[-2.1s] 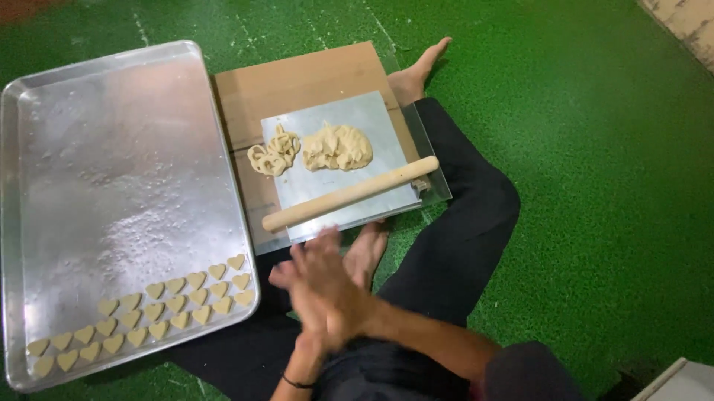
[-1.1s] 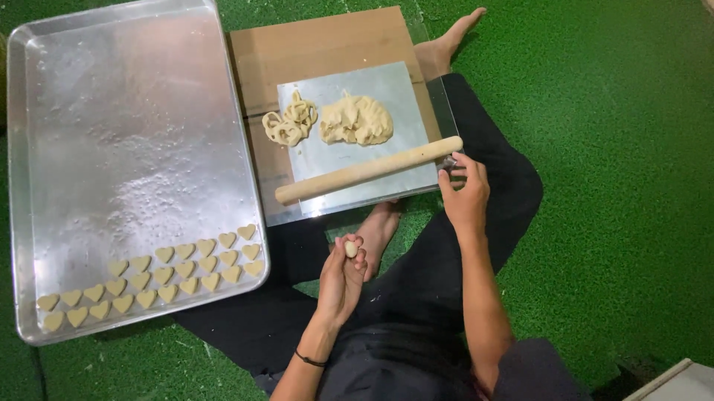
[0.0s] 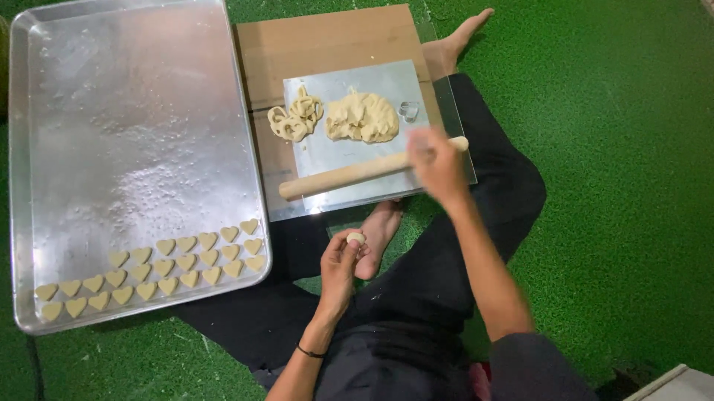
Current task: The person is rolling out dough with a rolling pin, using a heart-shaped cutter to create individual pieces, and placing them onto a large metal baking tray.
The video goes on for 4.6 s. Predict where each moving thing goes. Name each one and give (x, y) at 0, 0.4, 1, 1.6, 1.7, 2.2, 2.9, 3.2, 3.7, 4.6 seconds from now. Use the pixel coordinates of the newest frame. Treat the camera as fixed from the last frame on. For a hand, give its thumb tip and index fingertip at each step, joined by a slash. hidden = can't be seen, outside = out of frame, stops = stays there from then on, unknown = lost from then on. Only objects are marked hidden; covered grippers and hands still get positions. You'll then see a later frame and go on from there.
wooden rolling pin: (374, 168) (374, 168) (379, 164) (366, 150) stops
small piece of dough: (356, 238) (364, 241) (384, 187) (380, 184) (380, 183) (377, 181) (376, 177) hidden hidden (372, 181)
left hand: (356, 239)/(360, 230) (367, 243)/(364, 230) (361, 184)/(351, 157) (344, 169)/(337, 149) stops
right hand: (407, 145)/(406, 136) (378, 242)/(370, 233) (387, 185)/(387, 183) (366, 206)/(376, 173) (362, 209)/(373, 174) (369, 207)/(380, 173) (369, 202)/(378, 167) (360, 201)/(368, 169) stops

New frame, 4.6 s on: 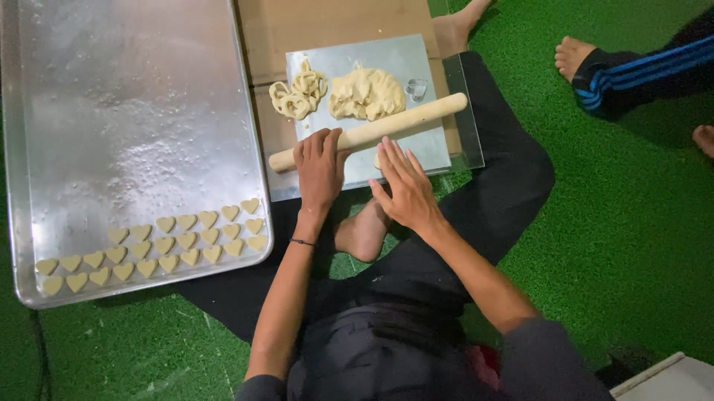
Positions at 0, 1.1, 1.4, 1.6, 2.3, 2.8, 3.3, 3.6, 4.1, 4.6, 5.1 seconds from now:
wooden rolling pin: (369, 131) (418, 163) (417, 144) (417, 144) (409, 150) (408, 158) (404, 141) (404, 148) (403, 155) (397, 133) (404, 185)
small piece of dough: (378, 163) (385, 150) stops
left hand: (349, 147)/(340, 127) (370, 153)/(353, 136) (365, 140)/(352, 134) (362, 132)/(354, 124) (349, 136)/(330, 114) (352, 155)/(330, 125) (346, 126)/(319, 95) (352, 141)/(327, 108) (353, 157)/(330, 125) (344, 118)/(313, 84) (362, 199)/(353, 181)
right hand: (367, 183)/(374, 149) (459, 101)/(450, 101) (462, 88)/(456, 96) (453, 93)/(456, 97) (442, 109)/(454, 87) (439, 127)/(452, 102) (434, 99)/(454, 71) (433, 115)/(457, 84) (430, 129)/(456, 98) (423, 93)/(451, 63) (412, 147)/(423, 124)

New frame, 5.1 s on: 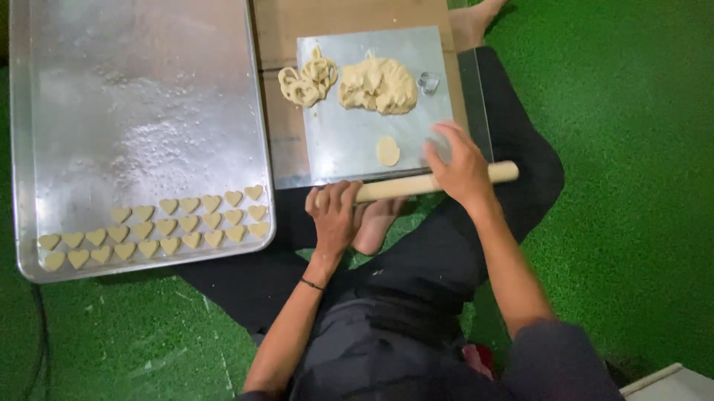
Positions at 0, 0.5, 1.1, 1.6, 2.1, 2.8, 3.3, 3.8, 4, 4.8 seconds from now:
wooden rolling pin: (413, 186) (418, 202) (418, 201) (416, 202) (417, 200) (415, 157) (411, 151) (406, 145) (408, 157) (397, 164)
small piece of dough: (388, 151) (385, 154) (379, 162) (383, 163) (385, 151) (381, 147) stops
left hand: (369, 198)/(361, 180) (373, 208)/(366, 189) (375, 210)/(365, 190) (373, 210)/(363, 190) (372, 209)/(363, 189) (363, 161)/(351, 136) (357, 153)/(338, 120) (353, 140)/(334, 107) (356, 167)/(338, 136) (351, 177)/(328, 152)
right hand: (422, 148)/(435, 125) (391, 149)/(396, 141) (392, 150)/(391, 145) (396, 156)/(399, 148) (393, 149)/(402, 139) (454, 110)/(455, 109) (449, 109)/(451, 99) (448, 99)/(452, 83) (443, 121)/(450, 104) (428, 136)/(443, 114)

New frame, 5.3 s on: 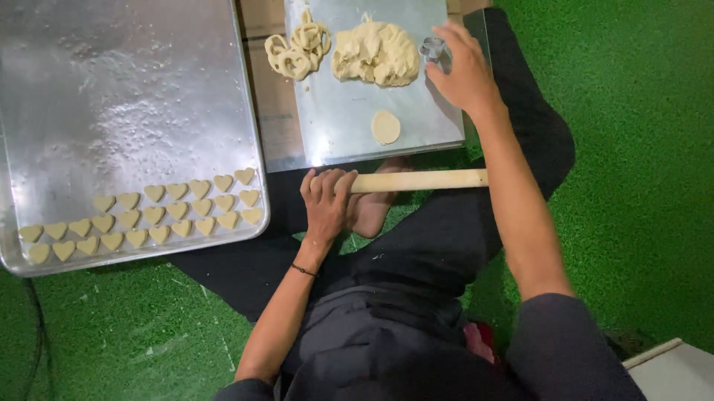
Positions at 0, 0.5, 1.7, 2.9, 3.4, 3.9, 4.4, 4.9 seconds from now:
wooden rolling pin: (413, 180) (414, 184) (419, 160) (418, 118) (410, 123) (418, 118) (407, 93) (406, 93)
metal heart-shaped cutter: (433, 49) (432, 71) (393, 134) (393, 134) (393, 134) (393, 134) (393, 134) (394, 127)
left hand: (359, 187)/(354, 170) (360, 190)/(352, 172) (356, 174)/(344, 153) (345, 102)/(336, 76) (344, 104)/(334, 77) (344, 106)/(335, 79) (344, 79)/(334, 88) (342, 79)/(334, 88)
right hand: (436, 65)/(438, 30) (436, 91)/(436, 56) (465, 113)/(467, 103) (479, 81)/(469, 84) (475, 86)/(463, 87) (477, 75)/(472, 72) (469, 50)/(466, 51) (389, 136)/(394, 114)

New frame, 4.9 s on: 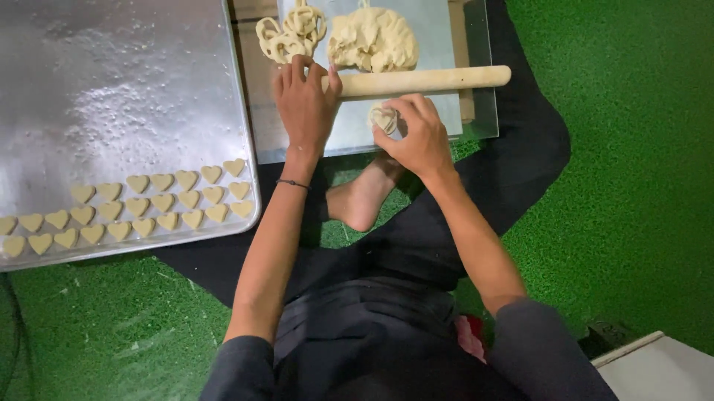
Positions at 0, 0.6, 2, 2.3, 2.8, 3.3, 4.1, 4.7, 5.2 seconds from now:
wooden rolling pin: (398, 82) (397, 82) (393, 84) (396, 84) (397, 82) (393, 81) (364, 99) (379, 88) (376, 81)
metal heart-shaped cutter: (385, 118) (432, 52) stops
small piece of dough: (383, 119) (383, 119) (383, 119) (383, 119) (380, 116) (309, 108) (35, 194) (30, 193) (24, 182)
left hand: (329, 65)/(321, 76) (332, 65)/(321, 72) (327, 68)/(318, 76) (329, 67)/(318, 76) (328, 63)/(316, 73) (324, 67)/(312, 68) (250, 83)/(244, 81) (315, 63)/(307, 61) (268, 74)/(257, 68)
right hand: (379, 128)/(385, 105) (405, 112)/(409, 104) (383, 127)/(393, 108) (384, 123)/(396, 106) (384, 118)/(388, 106) (321, 112)/(315, 98) (39, 193)/(35, 185) (37, 189)/(33, 182) (262, 68)/(266, 60)

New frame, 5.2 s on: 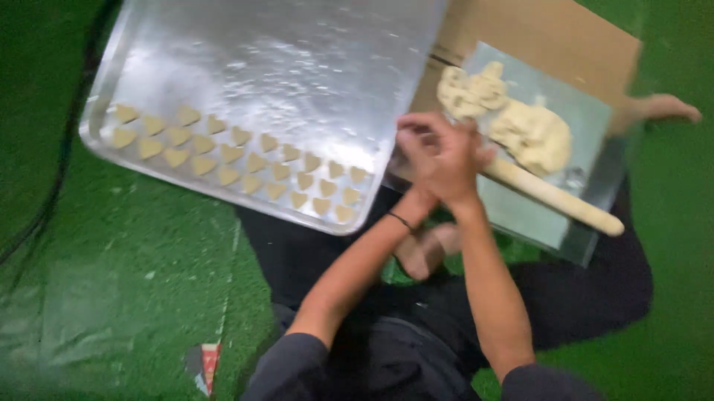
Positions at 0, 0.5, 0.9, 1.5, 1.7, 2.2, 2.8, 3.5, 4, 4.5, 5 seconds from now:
wooden rolling pin: (530, 185) (556, 185) (540, 178) (544, 181) (545, 181) (542, 184) (541, 183) (530, 183) (532, 177) stops
small lump of dough: hidden hidden (526, 143) (545, 145) (540, 149) (544, 149) (551, 148) (546, 148) (547, 154) (547, 148) (550, 160)
left hand: (436, 130)/(429, 121) (510, 151)/(506, 137) (506, 168)/(513, 149) (509, 170)/(520, 150) (510, 170)/(519, 149) (517, 169)/(523, 147) (541, 156)/(545, 139) (524, 160)/(536, 139) (529, 154)/(536, 140) stops
right hand: (443, 126)/(446, 121) (578, 153)/(582, 141) (530, 150)/(535, 134) (543, 154)/(556, 150) (545, 158)/(550, 148) (549, 153)/(549, 143) (555, 156)/(555, 143) (546, 151)/(548, 146) (548, 162)/(550, 154) (547, 152)/(548, 142) (549, 169)/(548, 162)

